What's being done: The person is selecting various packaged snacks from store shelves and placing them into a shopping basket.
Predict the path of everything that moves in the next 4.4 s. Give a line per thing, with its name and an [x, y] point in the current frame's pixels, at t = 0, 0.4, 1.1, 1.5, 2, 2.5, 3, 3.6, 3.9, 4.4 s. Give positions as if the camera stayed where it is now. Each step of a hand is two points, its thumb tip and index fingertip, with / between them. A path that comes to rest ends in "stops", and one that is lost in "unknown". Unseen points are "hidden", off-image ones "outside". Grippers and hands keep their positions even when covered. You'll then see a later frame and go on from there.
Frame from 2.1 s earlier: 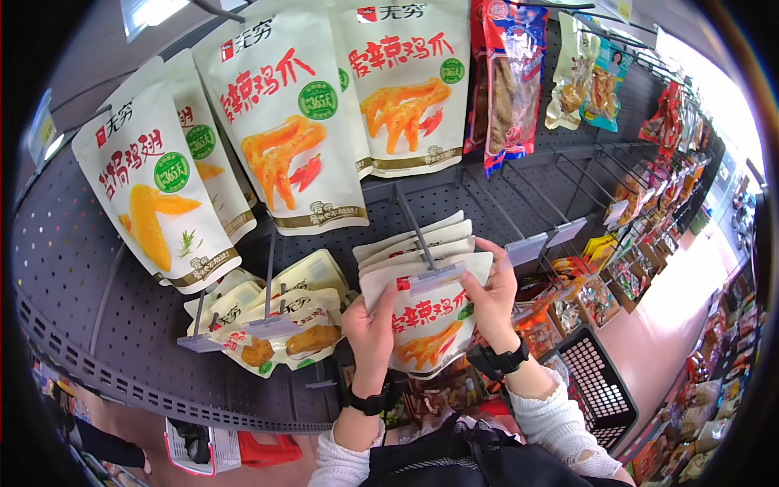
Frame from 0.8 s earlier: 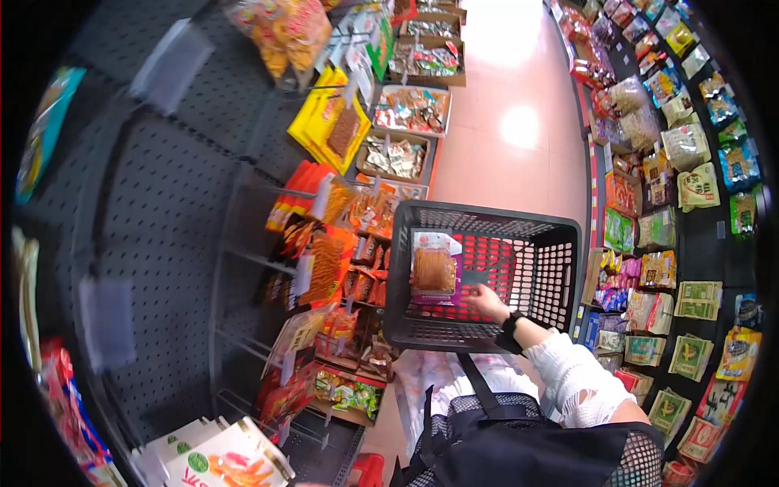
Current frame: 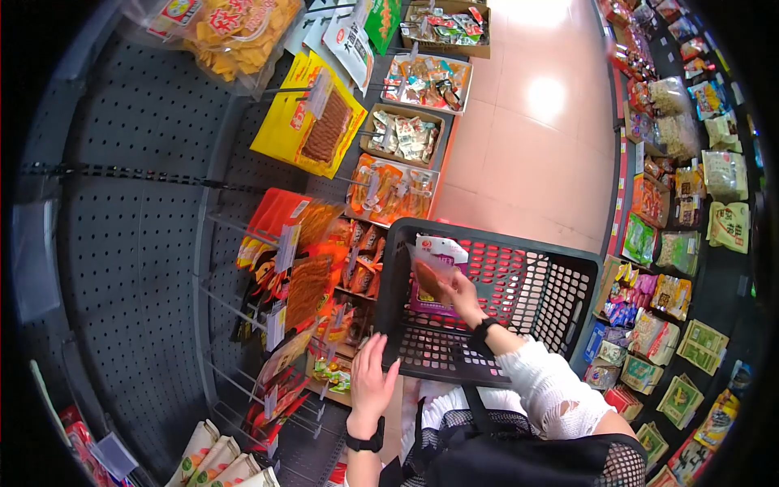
clear packet of orange-brown snack strips: [432, 278] [396, 391] outside outside outside [210, 480] [207, 479] [195, 457] stops
metal peg hook with label holder: [144, 399] [144, 399] [144, 399] [144, 399] [144, 399] [144, 399] [144, 399] [144, 399] [138, 427] [131, 419]
left hand: [399, 358]/[377, 329] [362, 389]/[351, 362] outside outside outside outside outside outside outside outside
right hand: [443, 287]/[448, 283] [424, 387]/[424, 376] outside outside outside outside outside [120, 440]/[121, 416] [119, 472]/[119, 446] [104, 448]/[110, 432]

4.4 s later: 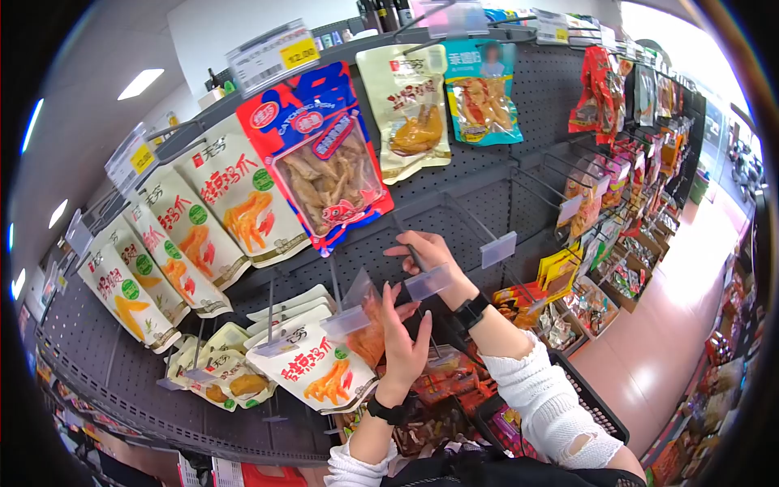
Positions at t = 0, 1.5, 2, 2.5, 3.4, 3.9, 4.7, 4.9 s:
purple and white snack packet: [508, 429] [508, 429] [508, 429] [508, 429] [508, 429] [513, 419] [517, 407] [491, 401]
right hand: [404, 231]/[396, 237] [479, 200]/[473, 205] [488, 194]/[474, 201] [483, 196]/[469, 204] [541, 416]/[557, 406] [537, 404]/[548, 390] [525, 399]/[519, 392] [492, 372]/[492, 363]

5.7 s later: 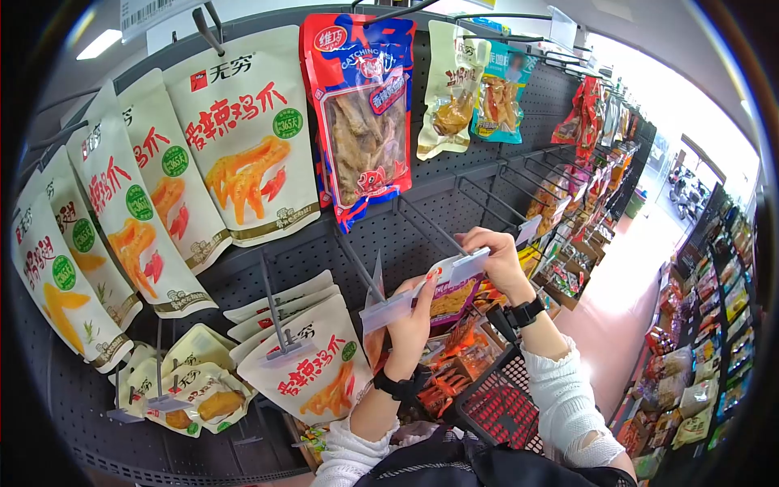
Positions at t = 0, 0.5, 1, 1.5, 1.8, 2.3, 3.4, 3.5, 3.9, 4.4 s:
purple and white snack packet: [448, 296] [447, 297] [435, 287] [435, 287] [435, 287] [435, 287] hidden hidden hidden hidden
black plastic shopping basket: [505, 408] [505, 408] [505, 408] [519, 421] [514, 422] [565, 410] [564, 460] [573, 456] [602, 441] [623, 405]
red plastic stool: [502, 414] [502, 414] [502, 414] [502, 414] [502, 414] [502, 414] [526, 403] [530, 400] [562, 376] [592, 341]
left hand: [429, 277]/[428, 276] [422, 296]/[406, 279] [466, 412]/[461, 386] [471, 401]/[460, 385] [466, 397]/[458, 392] [532, 371]/[524, 370] [526, 421]/[526, 411] [532, 418]/[530, 405] [575, 389]/[574, 373] [594, 353]/[598, 342]
right hand: [468, 257]/[463, 249] [460, 251]/[457, 243] [528, 434]/[549, 414] [565, 454]/[571, 447] [560, 457]/[566, 450] [607, 463]/[610, 456] [607, 474]/[607, 471] [618, 466]/[617, 463] [640, 444]/[639, 441] [648, 409]/[647, 406]

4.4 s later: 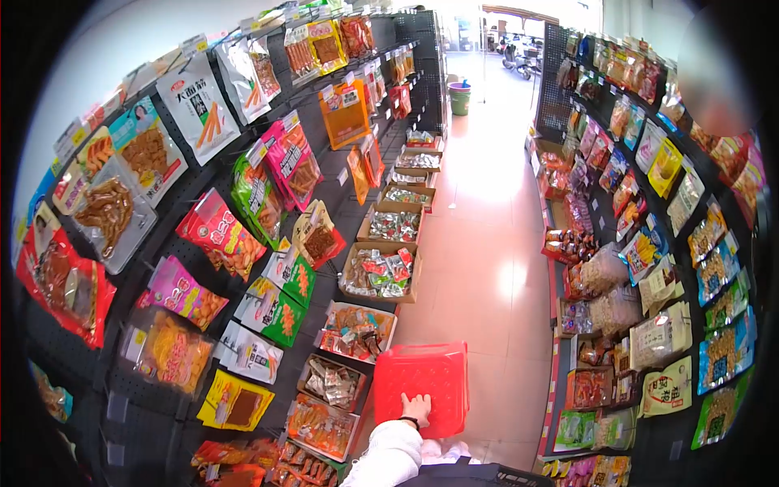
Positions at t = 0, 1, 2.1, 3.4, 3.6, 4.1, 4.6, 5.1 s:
black plastic shopping basket: [507, 463] [529, 351] hidden [468, 253] [454, 264] [457, 281] stops
red plastic stool: [421, 390] [437, 320] [447, 290] stops
left hand: [426, 416]/[427, 396] [447, 331]/[444, 320] [451, 291]/[450, 291] [390, 255]/[386, 246] [388, 269]/[382, 259] [389, 292]/[385, 285] [393, 259]/[384, 268] [393, 261]/[382, 269]
right hand: [548, 465]/[548, 456] [575, 318]/[573, 312] [539, 232]/[541, 227] [538, 275]/[533, 266] [523, 276]/[518, 268] [521, 285]/[518, 280] [519, 269]/[527, 269] [519, 271]/[527, 275]

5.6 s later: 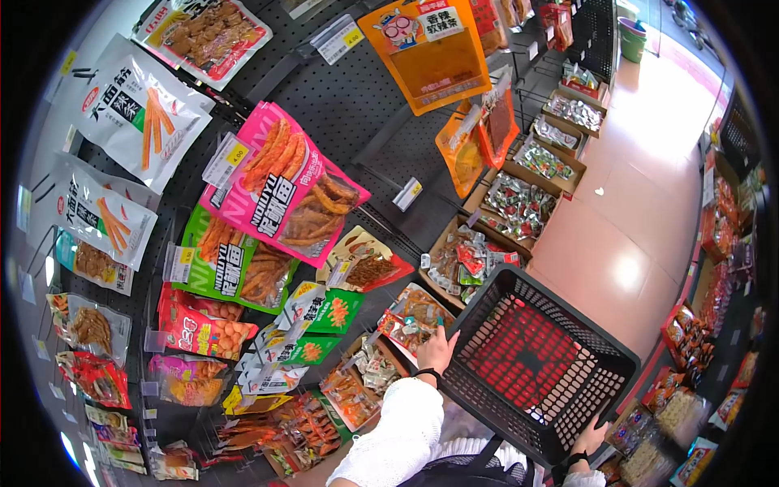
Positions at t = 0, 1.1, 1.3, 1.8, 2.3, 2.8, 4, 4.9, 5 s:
black plastic shopping basket: [536, 363] [535, 362] [535, 358] [556, 363] [526, 381] [517, 375] [498, 373] stops
bunch of pink Niqiuyu snack bags: [285, 185] [285, 185] [285, 185] [285, 185] [285, 185] [285, 185] [293, 186] [300, 178] [297, 176]
left hand: [458, 331]/[441, 327] [458, 331]/[440, 325] [458, 331]/[441, 329] [457, 337]/[443, 321] [442, 355]/[439, 335] [423, 372]/[424, 347] [303, 255]/[263, 232] [308, 229]/[281, 212] [305, 229]/[280, 209]
right hand: [599, 413]/[604, 418] [598, 416]/[604, 421] [598, 415]/[602, 421] [595, 419]/[606, 425] outside [124, 474]/[100, 459] [337, 161]/[339, 155] [309, 112]/[302, 130] [306, 115]/[300, 133]

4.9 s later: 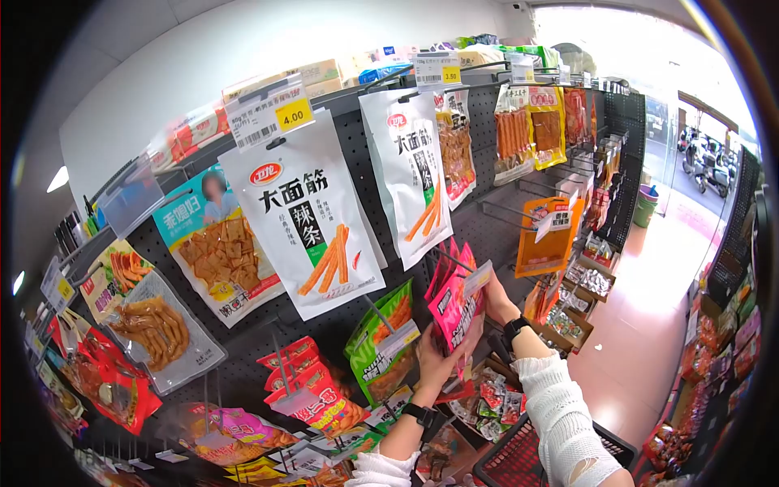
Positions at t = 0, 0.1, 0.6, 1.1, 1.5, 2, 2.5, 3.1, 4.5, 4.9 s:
bunch of pink Niqiuyu snack bags: [456, 302] [455, 299] [460, 312] [464, 328] [476, 342] [493, 359] [478, 338] [531, 451] [507, 453] [507, 453]
beige and red snack packet: [442, 381] [442, 381] [442, 381] [442, 381] [442, 381] [442, 381] [442, 381] [442, 381] [441, 382] [463, 415]
left hand: [465, 342]/[433, 323] [465, 342]/[436, 321] [456, 342]/[438, 325] [451, 348]/[430, 330] [461, 346]/[450, 332] [480, 374]/[465, 354] [486, 386]/[452, 349] [520, 452]/[510, 453] [433, 415]/[413, 407] [440, 426]/[420, 410]
right hand: [489, 259]/[463, 266] [485, 260]/[461, 268] [493, 279]/[467, 286] [512, 296]/[480, 301] [528, 315]/[507, 316] [551, 352]/[540, 333] [552, 366]/[534, 353] [548, 460]/[547, 458] [455, 378]/[451, 361] [474, 399]/[471, 388]

